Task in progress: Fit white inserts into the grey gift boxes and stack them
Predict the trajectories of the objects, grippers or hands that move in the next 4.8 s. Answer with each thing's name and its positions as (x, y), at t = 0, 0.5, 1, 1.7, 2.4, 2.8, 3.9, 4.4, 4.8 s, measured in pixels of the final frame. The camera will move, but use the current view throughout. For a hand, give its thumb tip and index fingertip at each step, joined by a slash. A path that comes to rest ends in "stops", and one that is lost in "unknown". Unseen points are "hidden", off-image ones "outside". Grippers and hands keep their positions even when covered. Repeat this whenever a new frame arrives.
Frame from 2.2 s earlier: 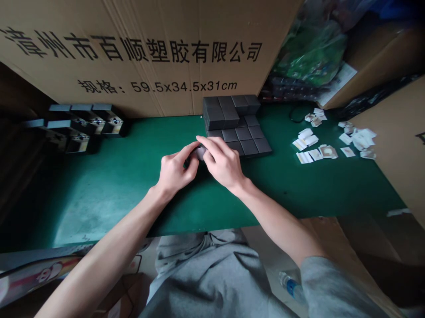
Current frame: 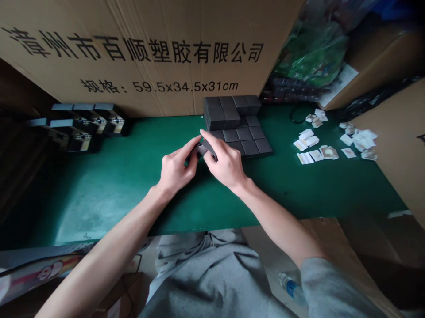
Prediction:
grey hinged gift box: (203, 149) (201, 150) (202, 151) (201, 152) (201, 153) (199, 148) (190, 141) (186, 140) (187, 142)
white cushion insert: (311, 140) (311, 140) (311, 140) (311, 140) (311, 140) (311, 140) hidden (307, 120) (199, 152)
left hand: (193, 153)/(200, 138) (192, 153)/(199, 140) (193, 153)/(199, 140) (191, 153)/(199, 142) (192, 156)/(199, 142) (191, 151)/(194, 137) (188, 148)/(187, 135) (181, 138)/(180, 139) (182, 135)/(183, 139)
right hand: (211, 150)/(198, 133) (211, 149)/(195, 137) (210, 148)/(196, 136) (209, 149)/(196, 140) (208, 150)/(196, 142) (206, 150)/(198, 130) (294, 132)/(305, 121) (297, 125)/(307, 107) (204, 158)/(193, 138)

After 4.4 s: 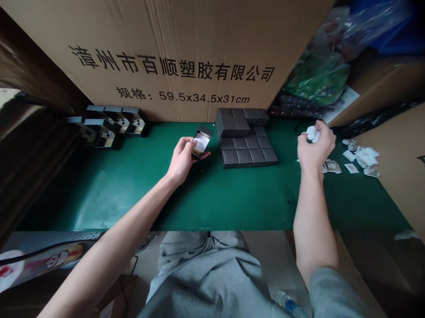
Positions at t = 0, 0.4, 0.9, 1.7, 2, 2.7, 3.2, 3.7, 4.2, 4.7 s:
grey hinged gift box: (201, 143) (201, 145) (206, 143) (206, 142) (205, 142) (210, 145) (209, 147) (209, 145) (205, 144) (205, 144)
white cushion insert: (312, 133) (217, 154) (202, 157) (211, 153) (213, 154) (214, 152) (212, 154) (208, 152) stops
left hand: (197, 141)/(195, 142) (198, 138)/(198, 142) (203, 140)/(205, 145) (203, 139)/(205, 135) (202, 138)/(207, 137) (207, 146)/(208, 132) (207, 146)/(211, 137) (206, 140)/(211, 146) (208, 146)/(205, 147) (208, 147)/(206, 148)
right hand: (303, 137)/(312, 122) (217, 161)/(210, 141) (198, 172)/(197, 153) (207, 162)/(213, 150) (216, 160)/(211, 148) (217, 159)/(209, 150) (213, 160)/(208, 152) (211, 161)/(211, 157) (212, 165)/(206, 161) (214, 163)/(206, 158)

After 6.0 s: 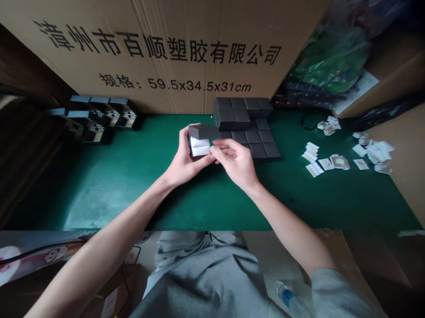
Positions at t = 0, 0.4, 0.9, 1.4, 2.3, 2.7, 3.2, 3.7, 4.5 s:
grey hinged gift box: (200, 141) (212, 147) (214, 143) (213, 145) (203, 138) (207, 142) (207, 142) (207, 142) (204, 139)
white cushion insert: (201, 150) (210, 158) (210, 151) (209, 151) (225, 142) (222, 145) (223, 147) (223, 144) (220, 145)
left hand: (216, 158)/(201, 126) (217, 166)/(200, 126) (215, 161)/(202, 123) (212, 159)/(208, 132) (216, 153)/(205, 137) (217, 158)/(210, 137) stops
right hand: (209, 149)/(212, 145) (197, 163)/(208, 147) (204, 155)/(211, 147) (204, 157)/(213, 150) (218, 147)/(221, 141) (216, 149)/(211, 148) (221, 147)/(216, 144) (221, 148)/(217, 145) (211, 155)/(212, 147)

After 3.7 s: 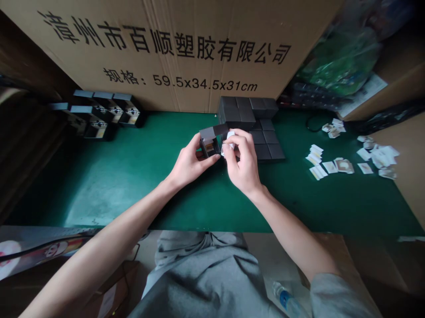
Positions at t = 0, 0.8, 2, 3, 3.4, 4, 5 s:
white cushion insert: (228, 144) (225, 144) (227, 150) (221, 155) (220, 154) (219, 154) (215, 149)
left hand: (221, 158)/(213, 136) (222, 156)/(213, 134) (222, 157)/(215, 135) (223, 164)/(219, 145) (223, 163)/(220, 144) (221, 165)/(217, 143) (220, 164)/(216, 147)
right hand: (226, 147)/(222, 145) (216, 154)/(217, 146) (216, 155)/(225, 144) (209, 158)/(213, 149) (210, 157)/(214, 146) (210, 158)/(211, 149) (213, 157)/(207, 155)

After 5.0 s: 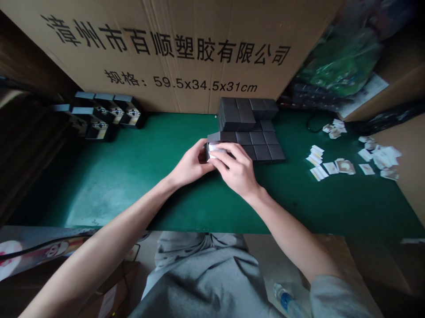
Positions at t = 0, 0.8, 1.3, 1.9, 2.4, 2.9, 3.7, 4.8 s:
grey hinged gift box: (213, 145) (213, 144) (213, 144) (213, 144) (211, 138) (220, 143) (220, 144) (213, 136)
left hand: (220, 165)/(216, 148) (220, 165)/(214, 149) (219, 164)/(214, 146) (220, 166)/(216, 146) (215, 154)/(213, 135) (218, 154)/(216, 140) (218, 155)/(219, 139) (211, 144)/(211, 137)
right hand: (213, 158)/(207, 155) (215, 158)/(206, 155) (216, 159)/(206, 155) (215, 156)/(210, 157) (220, 151)/(217, 148) (223, 144)/(224, 142) (224, 145)/(222, 145) (224, 151)/(214, 151)

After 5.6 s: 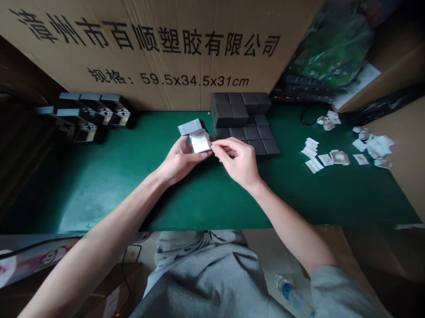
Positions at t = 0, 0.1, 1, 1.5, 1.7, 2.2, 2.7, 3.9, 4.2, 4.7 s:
grey hinged gift box: (196, 137) (198, 138) (197, 143) (200, 141) (204, 142) (211, 145) (206, 145) (202, 140) (199, 138) (198, 139)
left hand: (210, 154)/(206, 135) (211, 157)/(208, 137) (210, 144)/(210, 145) (207, 148)/(206, 137) (212, 154)/(207, 137) (213, 159)/(208, 134) (214, 159)/(208, 136) (212, 154)/(204, 129) (209, 152)/(202, 129) (208, 154)/(199, 126)

